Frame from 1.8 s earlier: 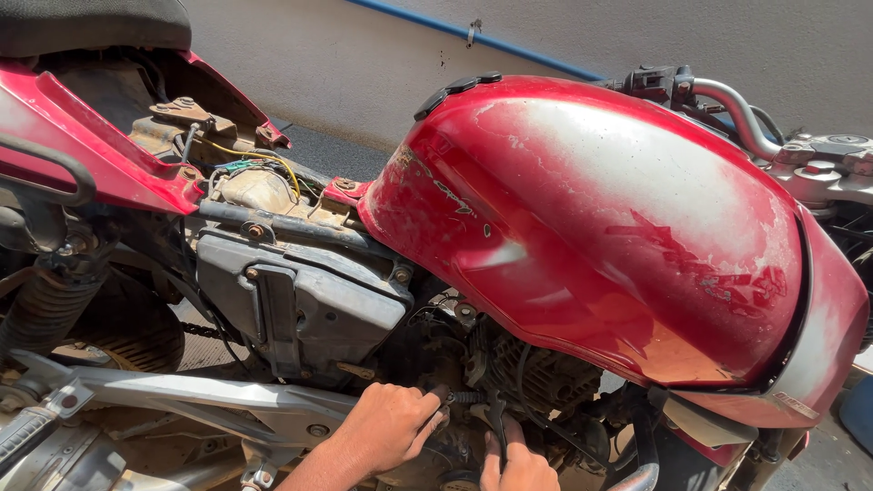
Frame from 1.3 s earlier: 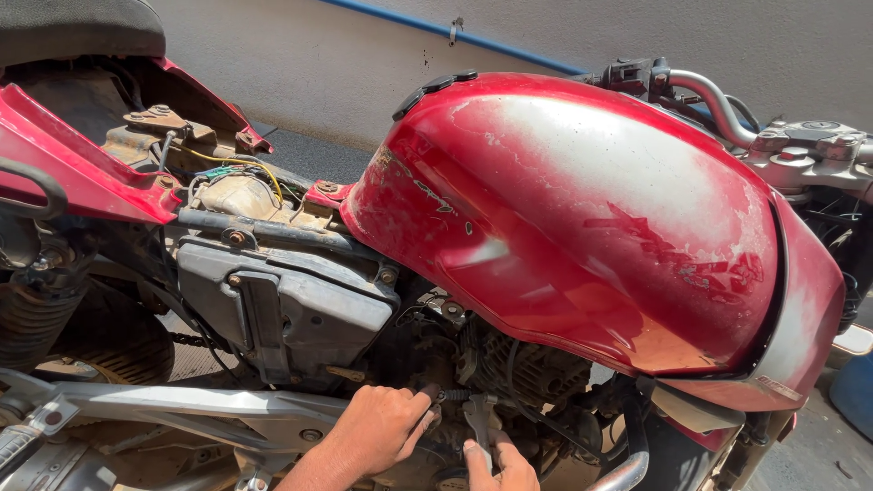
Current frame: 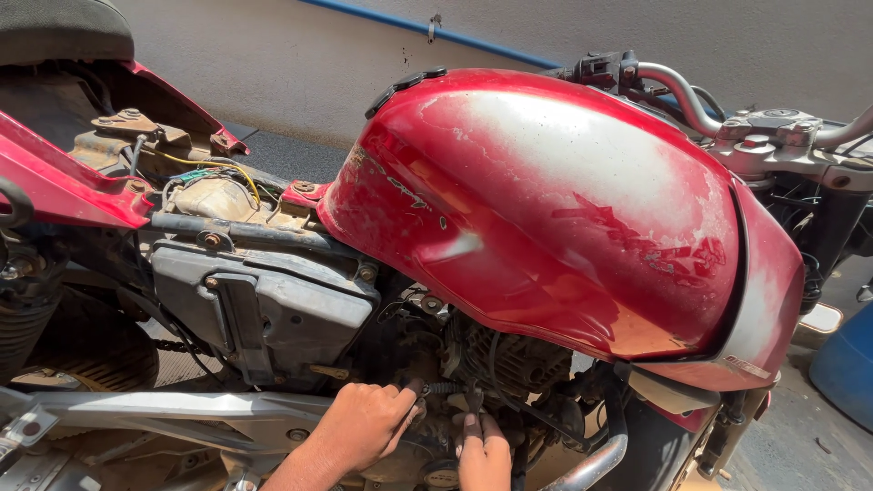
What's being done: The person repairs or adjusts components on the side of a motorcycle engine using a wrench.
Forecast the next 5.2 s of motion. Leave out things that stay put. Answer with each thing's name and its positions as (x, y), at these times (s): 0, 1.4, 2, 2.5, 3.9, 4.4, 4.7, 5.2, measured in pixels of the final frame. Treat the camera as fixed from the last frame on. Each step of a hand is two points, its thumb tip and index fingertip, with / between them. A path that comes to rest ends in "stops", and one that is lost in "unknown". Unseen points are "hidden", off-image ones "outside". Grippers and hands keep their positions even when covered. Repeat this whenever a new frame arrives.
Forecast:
left hand: (416, 412)/(400, 406) (410, 416)/(391, 418) (415, 418)/(396, 421) (413, 419)/(397, 418) (434, 413)/(414, 429) (391, 384)/(384, 380) (381, 398)/(381, 385) (373, 413)/(382, 391)
right hand: (473, 416)/(460, 420) (486, 429)/(476, 432) (486, 419)/(480, 416) (470, 427)/(471, 412) (470, 415)/(468, 411) (472, 408)/(468, 415) (470, 409)/(467, 428) (467, 405)/(453, 423)

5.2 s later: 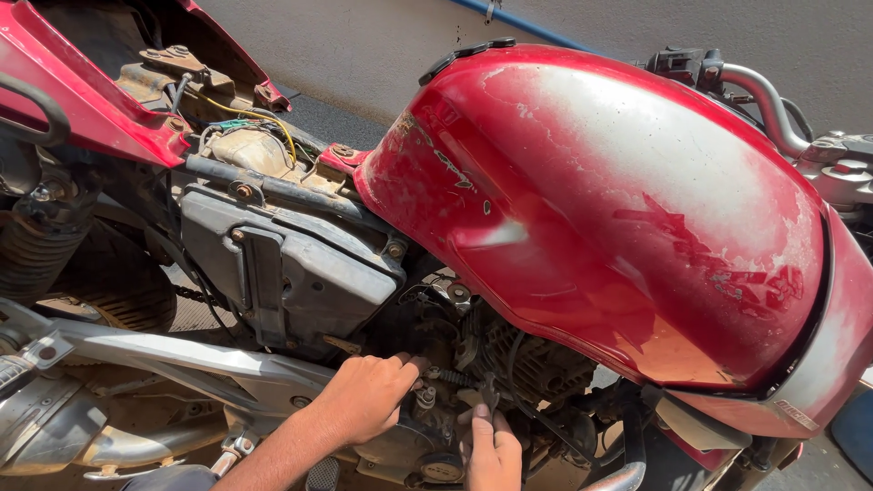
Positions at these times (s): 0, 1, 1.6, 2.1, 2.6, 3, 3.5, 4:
metal wrench: (490, 404) (493, 420) (497, 421) (494, 422) (496, 427) (501, 426) (486, 414) (490, 439)
left hand: (392, 399)/(404, 379) (389, 414)/(404, 385) (396, 410)/(399, 394) (386, 417)/(401, 390) (381, 419)/(394, 393) (378, 416)/(391, 393) (384, 417)/(405, 380) (415, 400)/(396, 400)
right hand: (486, 406)/(469, 422) (504, 413)/(477, 423) (510, 411)/(484, 416) (506, 410)/(481, 417) (505, 406)/(482, 414) (507, 395)/(493, 410) (489, 374)/(476, 395) (490, 411)/(478, 424)

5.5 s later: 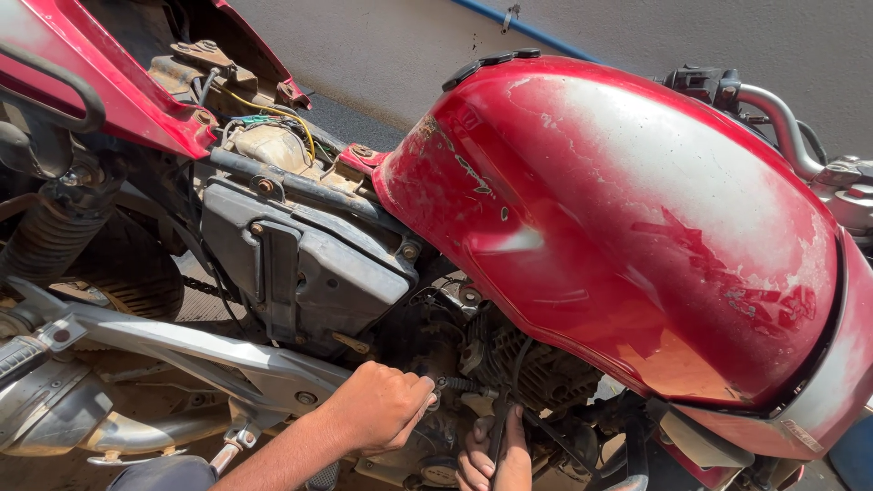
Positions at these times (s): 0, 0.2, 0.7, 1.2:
metal wrench: (498, 434) (498, 427) (497, 416) (496, 410)

